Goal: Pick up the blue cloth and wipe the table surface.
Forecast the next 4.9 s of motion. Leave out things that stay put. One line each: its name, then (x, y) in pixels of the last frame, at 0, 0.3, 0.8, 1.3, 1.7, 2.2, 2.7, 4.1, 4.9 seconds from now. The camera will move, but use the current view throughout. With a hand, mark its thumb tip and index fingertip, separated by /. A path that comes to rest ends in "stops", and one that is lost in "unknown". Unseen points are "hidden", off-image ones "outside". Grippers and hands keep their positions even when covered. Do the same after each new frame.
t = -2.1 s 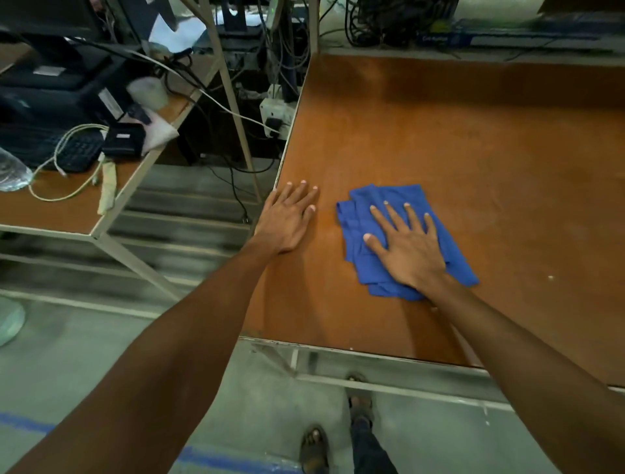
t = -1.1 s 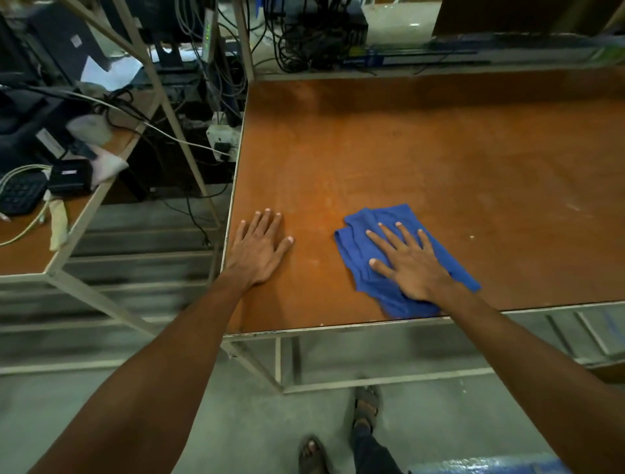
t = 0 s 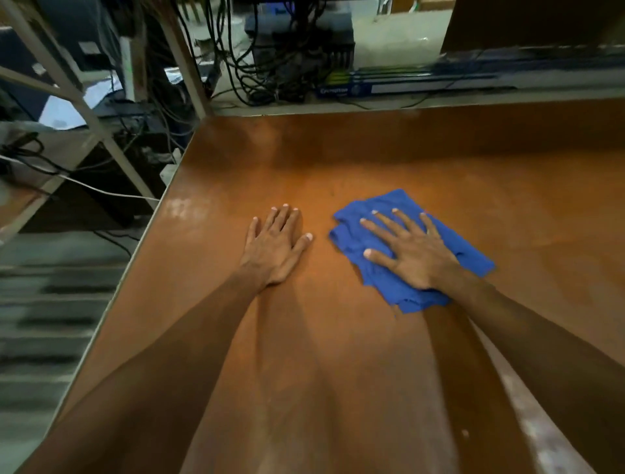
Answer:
blue cloth: (405, 251) (386, 207) (423, 204) (464, 333) (498, 419) outside outside (503, 184) outside
left hand: (309, 234)/(295, 209) (308, 228)/(296, 202) (309, 229)/(296, 204) (329, 341)/(312, 295) (320, 403)/(303, 350) (324, 435)/(304, 372) (436, 405)/(408, 343) (435, 239)/(411, 212) (547, 421)/(492, 350)
right hand: (368, 250)/(367, 216) (355, 208)/(353, 181) (387, 198)/(397, 176) (423, 338)/(416, 285) (438, 409)/(448, 342) outside outside/(610, 393) (474, 179)/(473, 158) outside/(597, 375)

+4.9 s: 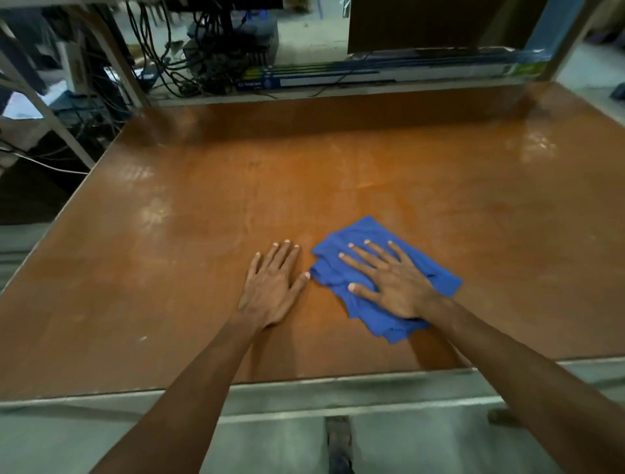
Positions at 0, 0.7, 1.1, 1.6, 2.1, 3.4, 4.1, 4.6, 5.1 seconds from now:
blue cloth: (381, 279) (458, 336) (463, 248) (441, 178) (425, 137) (506, 306) (567, 304) (571, 213) (569, 163)
left hand: (307, 274)/(296, 245) (317, 289)/(305, 258) (368, 234)/(354, 210) (375, 184)/(360, 166) (377, 175)/(363, 157) (407, 268)/(388, 242) (456, 273)/(432, 243) (479, 220)/(453, 200) (506, 172)/(487, 154)
right hand: (354, 283)/(346, 250) (430, 353)/(418, 309) (434, 250)/(427, 220) (417, 179)/(411, 159) (404, 132)/(403, 122) (476, 313)/(461, 275) (536, 305)/(516, 270) (548, 218)/(529, 192) (546, 164)/(537, 145)

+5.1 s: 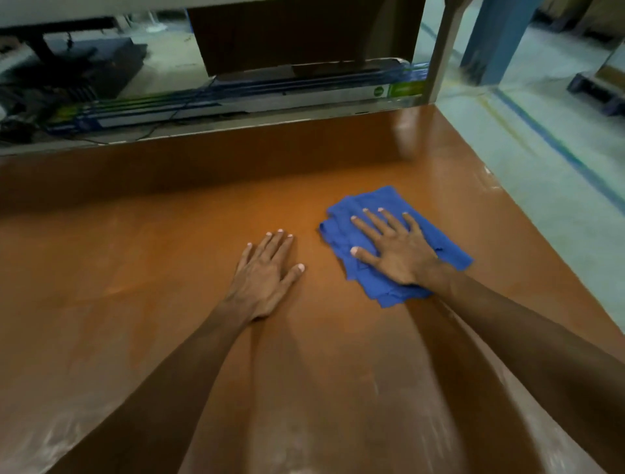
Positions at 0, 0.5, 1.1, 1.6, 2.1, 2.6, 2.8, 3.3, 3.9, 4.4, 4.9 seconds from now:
blue cloth: (389, 245) (440, 186) (447, 177) (426, 286) (495, 367) outside outside outside outside outside outside
left hand: (300, 264)/(290, 233) (341, 213)/(330, 188) (341, 214)/(329, 190) (336, 256)/(328, 230) (310, 380)/(307, 330) outside/(410, 441) outside/(407, 455) outside/(442, 473) outside outside outside
right hand: (356, 249)/(355, 216) (413, 175)/(420, 155) (420, 163)/(432, 147) (404, 294)/(398, 253) (467, 410)/(468, 343) outside outside outside outside outside outside

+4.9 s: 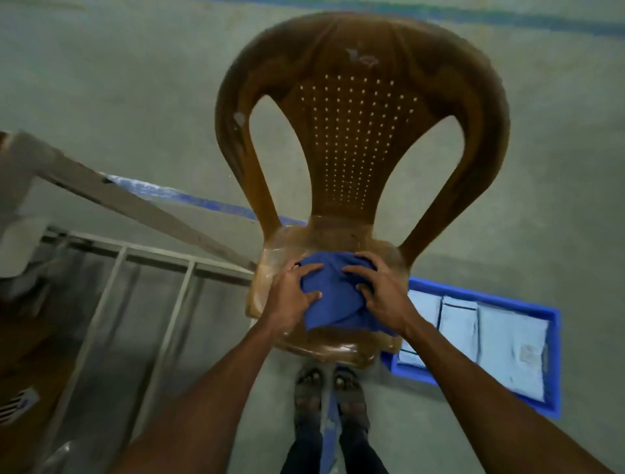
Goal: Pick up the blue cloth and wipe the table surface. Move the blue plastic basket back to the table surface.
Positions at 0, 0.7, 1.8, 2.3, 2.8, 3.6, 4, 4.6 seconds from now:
blue cloth: (338, 290) (331, 273) (330, 275) (330, 275) (330, 275) (330, 275) (330, 275) hidden
blue plastic basket: (473, 344) (473, 344) (473, 344) (476, 344) outside hidden hidden hidden
left hand: (321, 295)/(321, 265) (343, 295)/(336, 264) (419, 339)/(404, 310) (403, 321)/(406, 300) (487, 290)/(497, 251) unknown
right hand: (365, 284)/(348, 268) (375, 288)/(377, 266) (552, 361)/(572, 343) (551, 357)/(564, 337) outside unknown

